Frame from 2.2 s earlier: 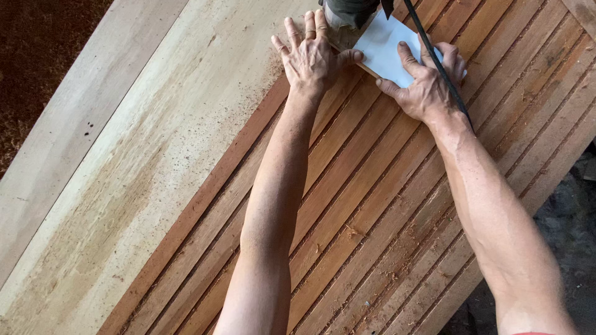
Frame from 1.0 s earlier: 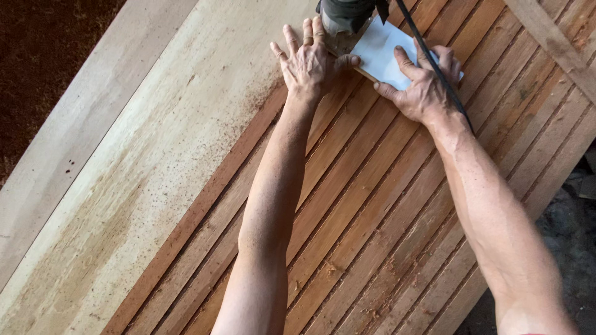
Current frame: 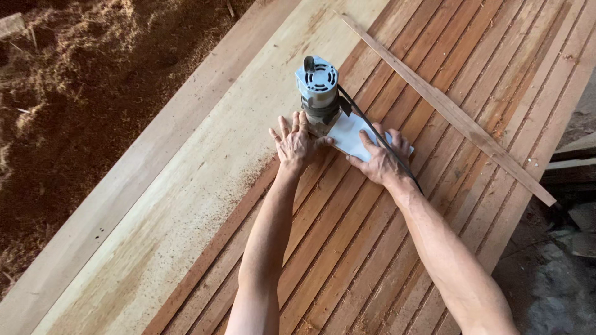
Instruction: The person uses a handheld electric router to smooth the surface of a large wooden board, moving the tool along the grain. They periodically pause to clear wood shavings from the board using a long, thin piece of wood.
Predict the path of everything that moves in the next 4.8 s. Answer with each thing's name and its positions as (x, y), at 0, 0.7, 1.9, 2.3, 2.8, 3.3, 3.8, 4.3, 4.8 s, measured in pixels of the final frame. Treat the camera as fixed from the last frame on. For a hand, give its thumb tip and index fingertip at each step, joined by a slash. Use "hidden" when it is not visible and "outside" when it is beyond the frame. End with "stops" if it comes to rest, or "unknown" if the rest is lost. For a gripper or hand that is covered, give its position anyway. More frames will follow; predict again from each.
electric router with white guide board: (328, 104) (337, 92) (354, 69) (361, 61) (370, 54) (381, 49) (384, 38) (388, 24) (387, 19)
left hand: (336, 142)/(299, 111) (342, 133)/(308, 102) (361, 108)/(323, 78) (366, 98)/(330, 69) (374, 88)/(337, 57) (385, 73)/(349, 40) (389, 65)/(354, 37) (394, 57)/(358, 30) (394, 56)/(360, 29)
right hand: (350, 162)/(362, 136) (358, 153)/(370, 127) (373, 130)/(386, 102) (380, 120)/(393, 92) (387, 107)/(401, 82) (398, 95)/(411, 68) (400, 85)/(414, 61) (406, 78)/(418, 52) (407, 78)/(419, 55)

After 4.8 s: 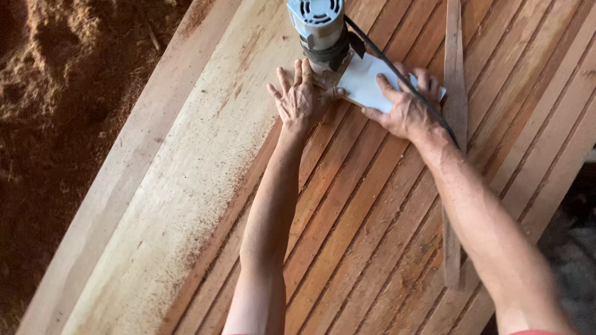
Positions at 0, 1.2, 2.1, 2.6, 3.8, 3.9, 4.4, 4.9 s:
electric router with white guide board: (333, 43) (364, 13) outside outside outside outside outside outside
left hand: (345, 92)/(303, 58) (351, 55)/(325, 26) (388, 22)/outside (396, 5)/outside outside outside outside outside
right hand: (367, 115)/(382, 80) (390, 79)/(407, 42) (405, 48)/(424, 10) (415, 29)/outside (425, 8)/outside (428, 5)/outside outside outside

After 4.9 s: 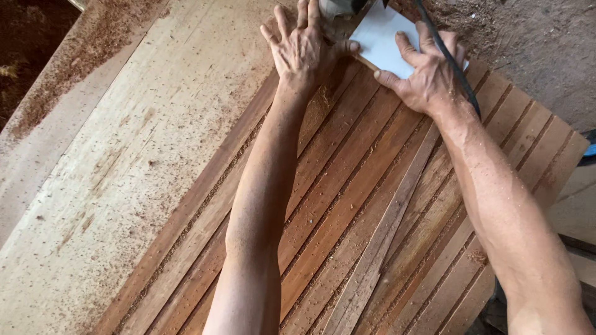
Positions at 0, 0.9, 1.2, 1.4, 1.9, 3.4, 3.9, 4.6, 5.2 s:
electric router with white guide board: (356, 11) outside outside outside outside outside outside outside outside
left hand: (361, 48)/outside (381, 24)/outside (383, 21)/outside (382, 20)/outside outside outside outside outside outside
right hand: (377, 81)/(403, 45) (391, 56)/(418, 15) (391, 57)/(417, 17) (391, 52)/(424, 6) (396, 47)/(426, 1) outside outside outside outside

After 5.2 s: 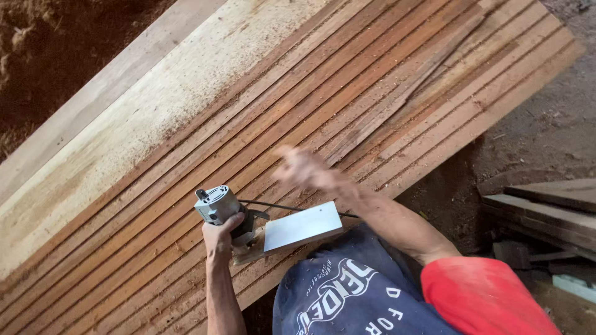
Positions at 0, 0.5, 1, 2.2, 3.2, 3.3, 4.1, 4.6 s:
electric router with white guide board: (237, 221) (241, 243) (236, 261) (236, 255) (235, 260) (235, 258) (241, 255) (191, 289)
long thin wooden strip: (406, 93) (402, 92) (228, 156) (276, 169) (475, 64) (487, 65) (573, 115) (236, 177)
left hand: (240, 217)/(233, 205) (236, 233)/(236, 230) (227, 249)/(233, 246) (229, 241)/(236, 241) (227, 248)/(234, 246) (227, 246)/(233, 244) (228, 239)/(232, 236) (178, 279)/(185, 271)
right hand: (279, 176)/(279, 153) (341, 136)/(364, 122) (260, 182)/(256, 177) (333, 171)/(332, 172) (413, 91)/(409, 87) (410, 107)/(407, 101) (550, 130)/(540, 136) (262, 189)/(246, 189)

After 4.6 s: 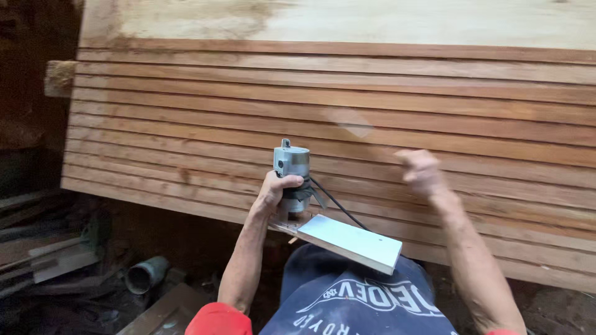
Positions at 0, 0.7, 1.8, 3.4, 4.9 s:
electric router with white guide board: (298, 194) (206, 190) (117, 179) (80, 158) (122, 185)
long thin wooden strip: (352, 123) (449, 80) (225, 96) (146, 130) (314, 144)
left hand: (299, 177)/(300, 174) (204, 180)/(214, 174) (112, 171)/(127, 165) (73, 151)/(89, 149) (116, 175)/(130, 170)
right hand: (409, 165)/(397, 153) (384, 149)/(386, 146) (238, 137)/(235, 135) (190, 174)/(191, 161) (289, 205)/(302, 200)

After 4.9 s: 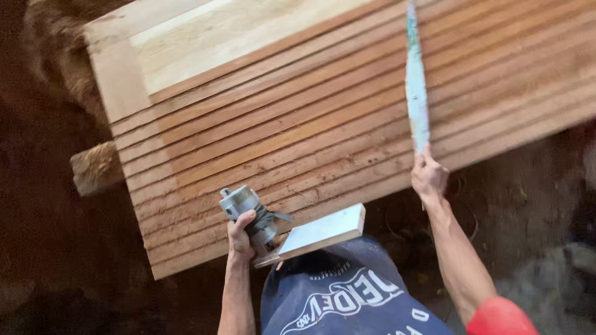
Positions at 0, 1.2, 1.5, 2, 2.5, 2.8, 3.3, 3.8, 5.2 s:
electric router with white guide board: (259, 224) (232, 246) (243, 226) (289, 185) (289, 201) (280, 210) (277, 206) (233, 235) (269, 223)
long thin wooden strip: (416, 86) (220, 125) (359, 81) (457, 96) (496, 82) (536, 100) (320, 176) (262, 185) (532, 56)
left hand: (252, 215)/(255, 208) (218, 236)/(225, 229) (230, 212)/(241, 208) (271, 175)/(285, 173) (269, 193)/(280, 188) (261, 205)/(273, 198) (254, 209)/(268, 199) (211, 244)/(226, 224) (246, 216)/(259, 209)
right hand: (422, 153)/(427, 144) (290, 167)/(288, 149) (385, 154)/(394, 140) (450, 173)/(463, 162) (468, 150)/(480, 140) (505, 159)/(518, 151) (374, 225)/(370, 213) (331, 229)/(324, 218) (480, 133)/(479, 137)

